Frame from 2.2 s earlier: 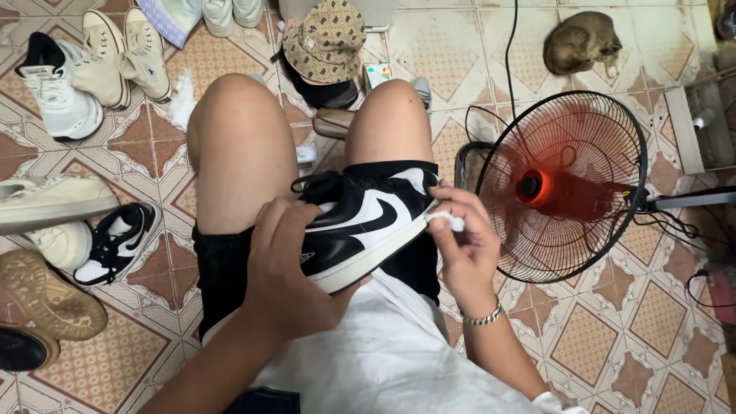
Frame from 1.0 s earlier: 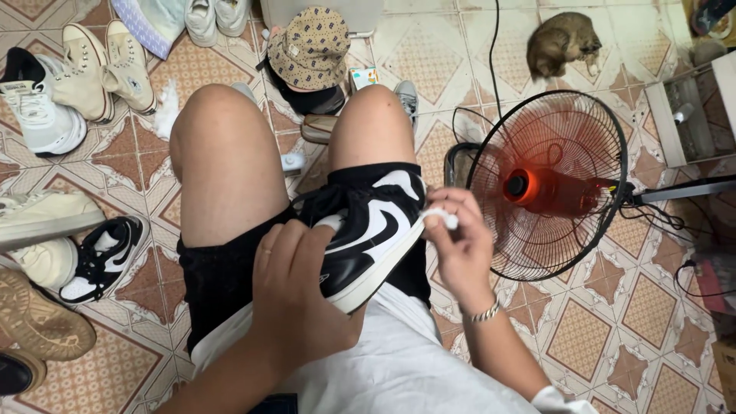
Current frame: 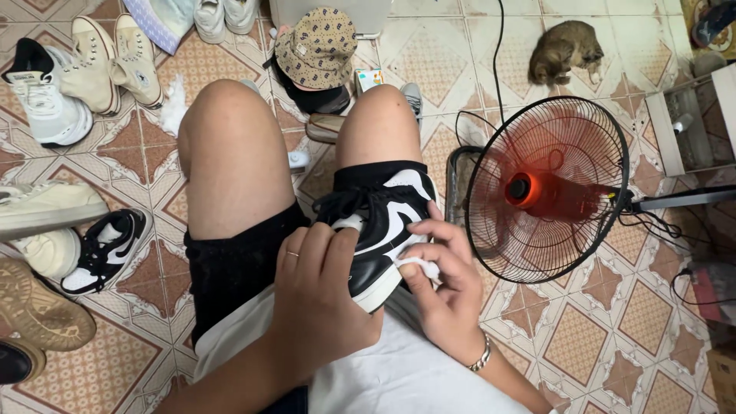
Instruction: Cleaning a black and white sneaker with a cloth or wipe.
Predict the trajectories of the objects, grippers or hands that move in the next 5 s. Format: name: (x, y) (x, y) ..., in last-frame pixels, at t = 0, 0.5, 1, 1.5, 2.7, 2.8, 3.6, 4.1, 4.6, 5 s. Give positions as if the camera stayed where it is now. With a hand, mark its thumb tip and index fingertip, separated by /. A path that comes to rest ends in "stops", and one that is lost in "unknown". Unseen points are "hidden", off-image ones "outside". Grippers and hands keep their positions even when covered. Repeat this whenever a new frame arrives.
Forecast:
black and white low-top sneaker: (377, 233) (380, 234) (382, 235) (388, 232) (425, 221) (426, 216) (426, 214) (418, 199) stops
small white wipe: (421, 267) (449, 236) (433, 267) (414, 296) (509, 257) (498, 278) (517, 253) (484, 267) (522, 249) (512, 251)
left hand: (369, 284)/(354, 230) (377, 274)/(367, 228) (387, 273)/(365, 228) (385, 279)/(367, 232) (460, 280)/(450, 210) (461, 277)/(454, 206) (468, 276)/(468, 211) (486, 260)/(500, 196) (487, 263)/(503, 191) (485, 257)/(500, 185)
right hand: (401, 265)/(404, 261) (431, 233)/(432, 229) (411, 268)/(413, 261) (390, 296)/(395, 287) (493, 254)/(486, 249) (468, 272)/(470, 259) (493, 247)/(492, 241) (485, 257)/(479, 245) (514, 241)/(507, 233) (504, 239)/(494, 230)

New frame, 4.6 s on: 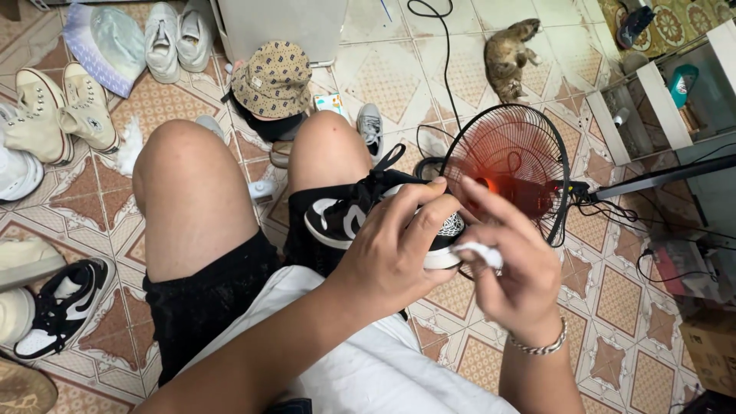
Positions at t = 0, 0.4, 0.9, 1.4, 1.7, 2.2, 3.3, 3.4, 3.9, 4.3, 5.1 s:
black and white low-top sneaker: (377, 219) (375, 218) (424, 189) (322, 232) (315, 239) (324, 238) (370, 229) (371, 230) (370, 226) stops
small white wipe: (482, 253) (473, 256) (521, 195) (403, 203) (370, 226) (385, 205) (437, 311) (449, 297) (432, 318) (435, 318) (446, 307)
left hand: (452, 270)/(454, 201) (450, 264)/(452, 195) (350, 229)/(345, 190) (304, 275)/(261, 244) (315, 280)/(278, 265) (320, 280)/(288, 265) (401, 294)/(397, 290) (409, 295)/(400, 287) (419, 296)/(414, 279) (417, 293)/(413, 279) (418, 289)/(417, 279)
right hand: (473, 246)/(466, 240) (465, 245)/(454, 238) (503, 188)/(504, 187) (387, 202)/(390, 201) (355, 226)/(357, 221) (373, 205)/(375, 202) (414, 307)/(413, 300) (429, 293)/(426, 287) (408, 312)/(413, 304) (419, 309)/(419, 305) (426, 298)/(425, 294)

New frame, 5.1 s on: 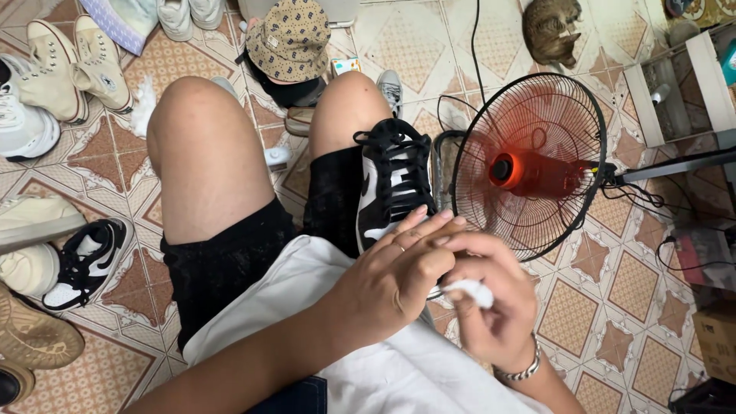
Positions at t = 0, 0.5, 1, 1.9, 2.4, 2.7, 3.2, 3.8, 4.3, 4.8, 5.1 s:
black and white low-top sneaker: (396, 200) (398, 202) (396, 200) (391, 200) (382, 208) (384, 211) (385, 213) (398, 213) (447, 220) (440, 236) (333, 216)
small white wipe: (471, 291) (479, 290) (453, 301) (449, 302) (453, 294) (450, 294) (447, 289) (506, 271) (570, 243) (581, 224) (477, 180)
left hand: (444, 272)/(444, 261) (444, 273)/(440, 266) (451, 275)/(443, 256) (433, 268)/(425, 263) (402, 270)/(399, 276) (408, 271)/(397, 282) (403, 274)/(397, 285) (410, 276)/(401, 284) (405, 198)/(384, 138) (398, 206)/(389, 190) (311, 222)/(297, 216)
right hand: (450, 281)/(449, 276) (457, 284)/(453, 279) (441, 293)/(438, 284) (440, 289)/(438, 284) (428, 286)/(430, 277) (428, 289)/(427, 284) (431, 284)/(430, 278) (493, 256)/(489, 249) (576, 242)/(554, 238) (589, 223)/(571, 223) (466, 173)/(466, 170)

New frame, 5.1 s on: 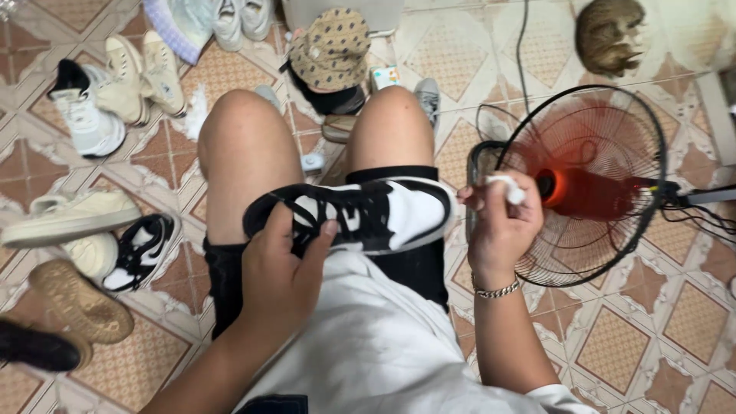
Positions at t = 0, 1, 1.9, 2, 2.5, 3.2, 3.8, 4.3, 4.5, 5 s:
black and white low-top sneaker: (354, 219) (339, 231) (335, 232) (335, 233) (335, 236) (346, 239) (342, 239) (342, 213) (357, 231) (388, 240)
small white wipe: (508, 189) (422, 229) (394, 225) (398, 228) (414, 240) (449, 262) (450, 240) (444, 244) (432, 289) (434, 262)
left hand: (333, 223)/(320, 216) (348, 259)/(334, 248) (348, 255)/(339, 258) (347, 255)/(337, 254) (348, 264)/(338, 269) (351, 276)/(344, 272) (339, 285)/(342, 277) (331, 239)/(327, 222) (337, 214)/(341, 183) (388, 375)/(375, 233)
right hand: (497, 180)/(497, 177) (424, 228)/(415, 218) (413, 229)/(395, 214) (414, 231)/(401, 216) (419, 239)/(408, 232) (442, 254)/(438, 249) (440, 237)/(441, 232) (434, 246)/(436, 236) (422, 288)/(417, 279) (428, 265)/(424, 257)

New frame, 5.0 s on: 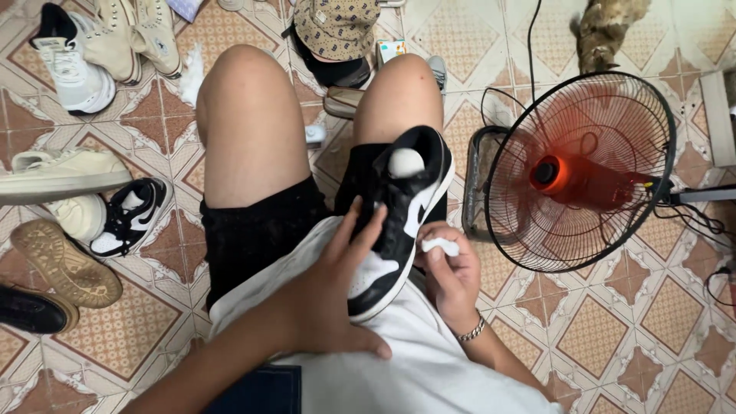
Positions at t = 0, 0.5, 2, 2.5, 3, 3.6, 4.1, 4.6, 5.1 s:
black and white low-top sneaker: (397, 219) (398, 209) (413, 202) (414, 205) (416, 202) (413, 202) (416, 203) (416, 202) (415, 194)
small white wipe: (440, 246) (436, 245) (434, 295) (442, 287) (442, 290) (438, 295) (444, 290) (434, 299) (427, 304)
left hand: (387, 354)/(384, 211) (393, 293)/(375, 225) (390, 285)/(418, 243) (394, 282)/(420, 241) (400, 280)/(423, 244) (404, 276)/(421, 240) stops
right hand: (434, 248)/(430, 240) (418, 241)/(424, 230) (421, 287)/(417, 285) (426, 279)/(423, 275) (432, 279)/(427, 272) (432, 288)/(420, 278) (442, 284)/(429, 273) (432, 291)/(422, 282) (419, 294)/(411, 281)

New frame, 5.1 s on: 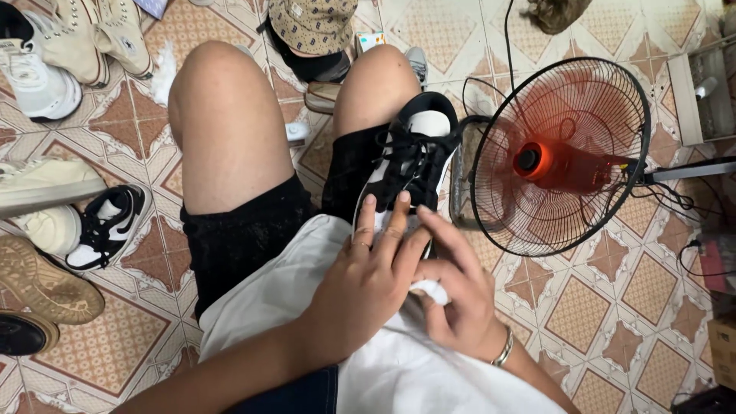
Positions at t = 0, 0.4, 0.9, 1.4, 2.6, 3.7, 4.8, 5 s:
black and white low-top sneaker: (409, 182) (412, 189) (413, 189) (416, 203) (425, 193) (422, 191) (380, 270) (347, 255)
small white wipe: (430, 290) (444, 278) (446, 276) (491, 261) (492, 307) (475, 306) (462, 160) (455, 171)
left hand: (408, 260)/(416, 228) (409, 260)/(421, 226) (407, 259)/(421, 225) (410, 294)/(432, 259) (447, 276)/(467, 251) (448, 273)/(465, 251) (329, 254)/(321, 207) (243, 223)/(259, 193)
right hand: (421, 281)/(413, 268) (444, 274)/(430, 262) (445, 272)/(434, 261) (471, 252)/(470, 249) (478, 293)/(470, 289) (468, 291)/(461, 283) (454, 165)/(449, 149) (446, 177)/(442, 177)

